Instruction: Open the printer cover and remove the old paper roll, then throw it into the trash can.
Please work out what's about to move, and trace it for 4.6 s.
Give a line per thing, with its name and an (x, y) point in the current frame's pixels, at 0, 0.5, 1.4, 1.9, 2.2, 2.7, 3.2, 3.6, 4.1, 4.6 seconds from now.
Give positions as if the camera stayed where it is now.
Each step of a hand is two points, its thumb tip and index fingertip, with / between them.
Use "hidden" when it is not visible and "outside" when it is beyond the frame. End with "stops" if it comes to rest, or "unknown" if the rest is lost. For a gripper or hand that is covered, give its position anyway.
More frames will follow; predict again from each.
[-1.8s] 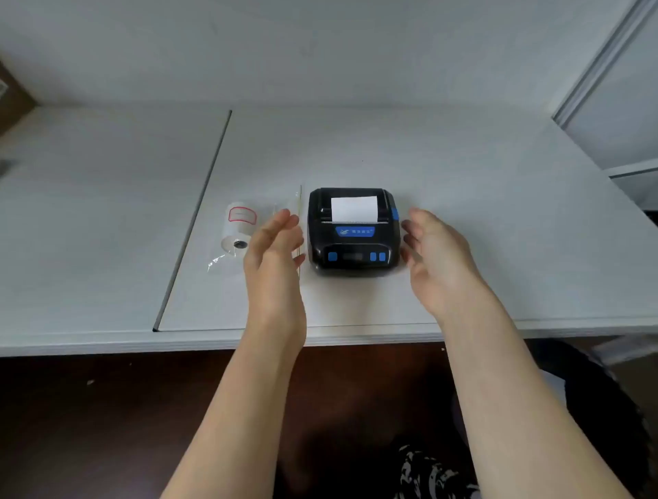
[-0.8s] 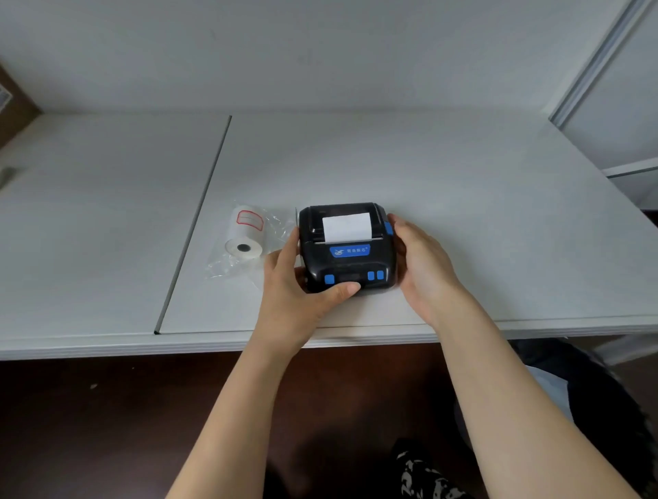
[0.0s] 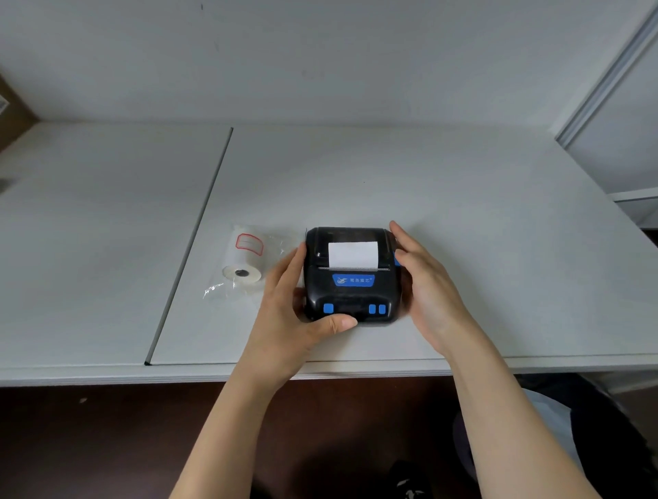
thin curled white paper remnant: (353, 255) (354, 255) (354, 255) (355, 253) (354, 252) (355, 251) (353, 250) (357, 237) (414, 227) (596, 407)
left hand: (356, 322)/(315, 239) (354, 324)/(314, 242) (357, 323)/(309, 241) (357, 325)/(302, 239) (357, 324)/(302, 237) (346, 292)/(311, 240) (313, 279)/(328, 249) (312, 275)/(323, 243) (378, 267)/(345, 230) (592, 407)/(548, 357)
right hand: (397, 250)/(386, 220) (396, 255)/(386, 223) (394, 258)/(389, 226) (394, 263)/(386, 223) (395, 261)/(396, 221) (408, 259)/(397, 240) (378, 263)/(364, 258) (383, 253)/(369, 246) (488, 238)/(459, 223) outside/(621, 365)

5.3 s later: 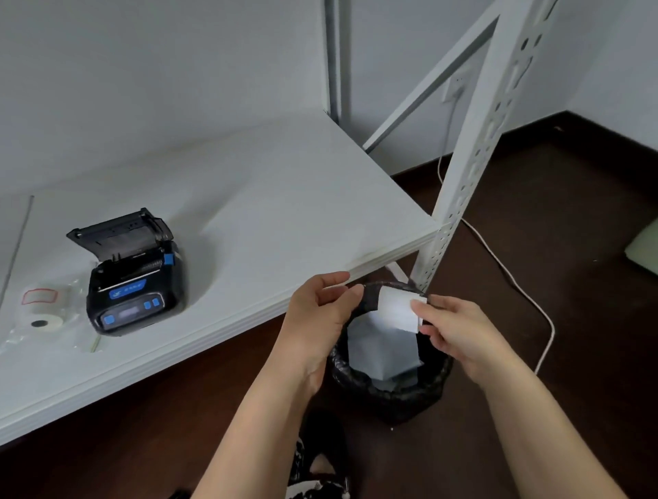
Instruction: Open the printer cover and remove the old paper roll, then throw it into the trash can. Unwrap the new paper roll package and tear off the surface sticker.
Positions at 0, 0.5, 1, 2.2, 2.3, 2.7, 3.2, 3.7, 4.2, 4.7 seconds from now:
thin curled white paper remnant: (401, 310) (363, 331) hidden hidden hidden hidden hidden hidden hidden hidden
white paper roll with red-bordered sticker: (43, 308) (43, 308) (43, 308) outside outside (17, 326) outside outside hidden hidden
clear plastic zip bag: (53, 319) (53, 319) (53, 319) outside outside (15, 336) outside (2, 346) (23, 360) (12, 375)
left hand: (362, 287)/(355, 276) (304, 284)/(305, 273) (77, 329)/(89, 328) outside outside (86, 358)/(70, 350) (16, 344)/(17, 351) (41, 364)/(12, 374) (40, 326)/(42, 326) (18, 317)/(35, 334)
right hand: (409, 301)/(421, 298) (378, 285)/(380, 275) (196, 275)/(154, 270) (41, 322)/(4, 331) (42, 323)/(8, 330) (61, 302)/(26, 304) (64, 296)/(38, 297) (38, 305)/(46, 309) (43, 310)/(38, 314) (22, 331)/(25, 331)

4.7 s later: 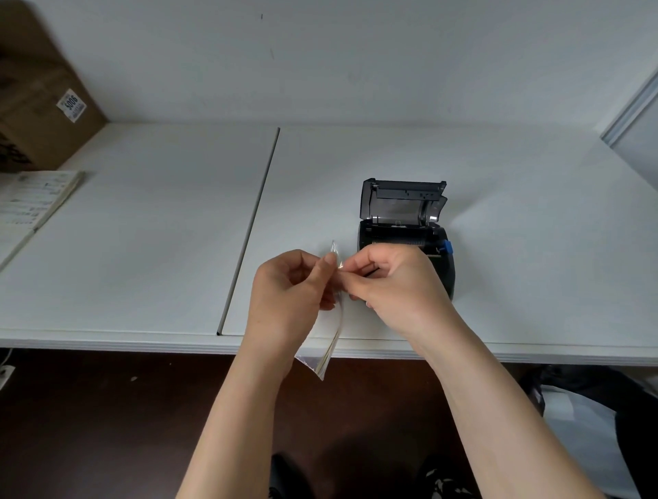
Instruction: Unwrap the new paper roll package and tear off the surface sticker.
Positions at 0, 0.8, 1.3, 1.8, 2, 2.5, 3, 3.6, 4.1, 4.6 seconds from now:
clear plastic zip bag: (324, 314) (320, 315) (321, 313) (321, 302) (322, 298) (323, 286) (318, 270) (319, 268) (311, 262) (314, 260)
left hand: (332, 252)/(336, 276) (327, 252)/(331, 272) (323, 262)/(333, 268) (316, 254)/(325, 263) (320, 252)/(323, 256) (331, 260)/(336, 266) (309, 248)/(311, 257) (327, 256)/(328, 269) (310, 237)/(312, 249) (316, 244)/(311, 261)
right hand: (330, 269)/(336, 270) (329, 276)/(334, 274) (324, 262)/(333, 265) (350, 258)/(353, 265) (325, 253)/(342, 257) (339, 257)/(333, 263) (338, 251)/(337, 262) (332, 260)/(334, 273) (329, 249)/(327, 264) (338, 252)/(339, 265)

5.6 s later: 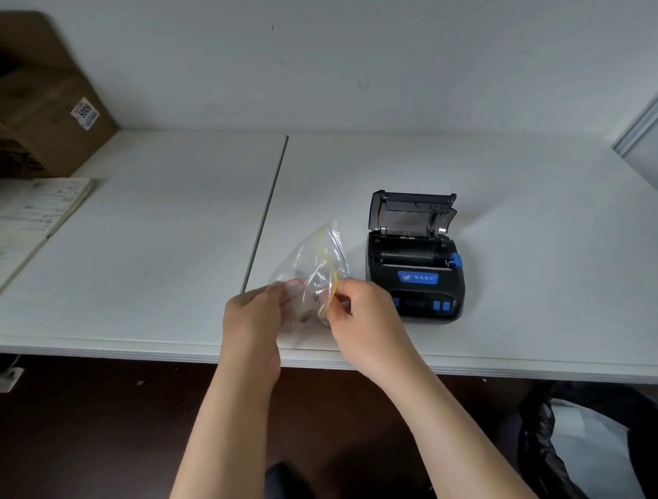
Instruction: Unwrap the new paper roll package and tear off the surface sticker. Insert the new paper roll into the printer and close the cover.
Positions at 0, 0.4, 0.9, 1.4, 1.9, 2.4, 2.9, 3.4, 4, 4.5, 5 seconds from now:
white paper roll with red-bordered sticker: (314, 291) (313, 284) (335, 267) (391, 232) (364, 241) (348, 243) (345, 247) (346, 250) (347, 249) (331, 245) (364, 264)
clear plastic zip bag: (311, 280) (325, 285) (318, 275) (297, 270) (272, 272) stops
left hand: (288, 286)/(301, 287) (295, 273)/(295, 268) (270, 276)/(267, 278) (264, 266)/(235, 268) (346, 248)/(358, 236) (358, 260)/(347, 233) (371, 267)/(335, 227) (373, 268)/(337, 224) (369, 264)/(335, 243) (319, 243)/(338, 247) (332, 234)/(358, 255)
right hand: (331, 297)/(321, 309) (318, 313)/(317, 246) (332, 306)/(337, 242) (380, 254)/(404, 207) (361, 279)/(371, 203) (372, 245)/(369, 235) (370, 252)/(368, 241) (372, 254)/(368, 251) (380, 255)/(378, 254) (400, 248)/(401, 257) (397, 253)/(382, 212)

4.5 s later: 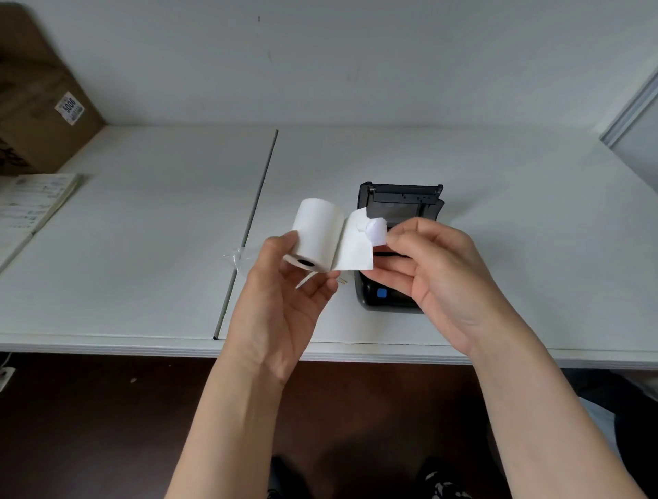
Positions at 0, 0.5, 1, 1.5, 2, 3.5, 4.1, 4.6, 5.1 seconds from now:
black portable printer: (396, 257) (396, 257) (396, 257) (396, 257) (396, 257) (396, 257) (396, 257) (423, 240) (421, 241)
white paper roll with red-bordered sticker: (316, 236) (349, 255) (393, 248) (419, 231) (416, 226) (411, 235) stops
left hand: (303, 233)/(324, 238) (316, 224)/(343, 245) (359, 250)/(367, 248) (390, 251)/(385, 244) (390, 240)/(386, 238) (365, 253)/(385, 233) (386, 256)/(372, 230) (385, 257)/(352, 195) (386, 256)/(364, 183)
right hand: (385, 238)/(385, 246) (380, 242)/(366, 202) (411, 223)/(402, 229) (431, 229)/(433, 213) (426, 230)/(428, 228) (440, 250)/(418, 238) (418, 264)/(433, 217) (419, 230)/(447, 169) (434, 224)/(432, 192)

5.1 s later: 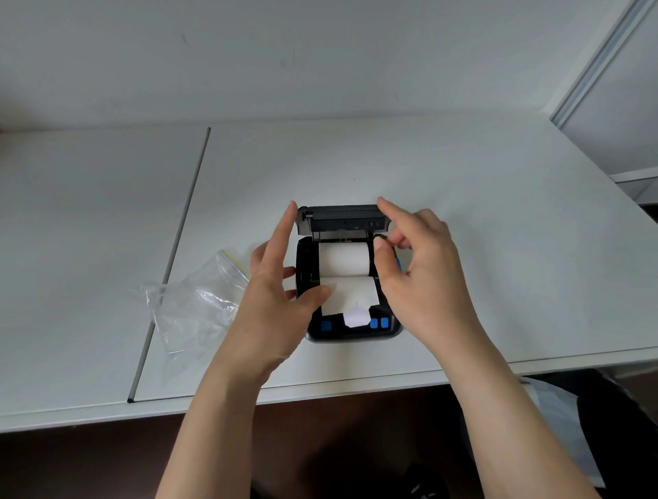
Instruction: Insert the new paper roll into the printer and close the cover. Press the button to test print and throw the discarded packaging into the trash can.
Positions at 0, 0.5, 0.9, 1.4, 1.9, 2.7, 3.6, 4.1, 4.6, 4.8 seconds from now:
black portable printer: (347, 287) (350, 288) (349, 287) (346, 278) (346, 275) stops
left hand: (328, 281)/(293, 197) (336, 267)/(308, 238) (306, 257)/(300, 264) (303, 259)/(306, 256) (304, 261)/(301, 251) (331, 302)/(308, 253) (328, 295)/(305, 253) stops
right hand: (381, 238)/(376, 199) (395, 221)/(382, 225) (385, 255)/(383, 261) (379, 247)/(372, 259) (384, 246)/(378, 247) (387, 279)/(371, 259) (389, 275)/(381, 242) stops

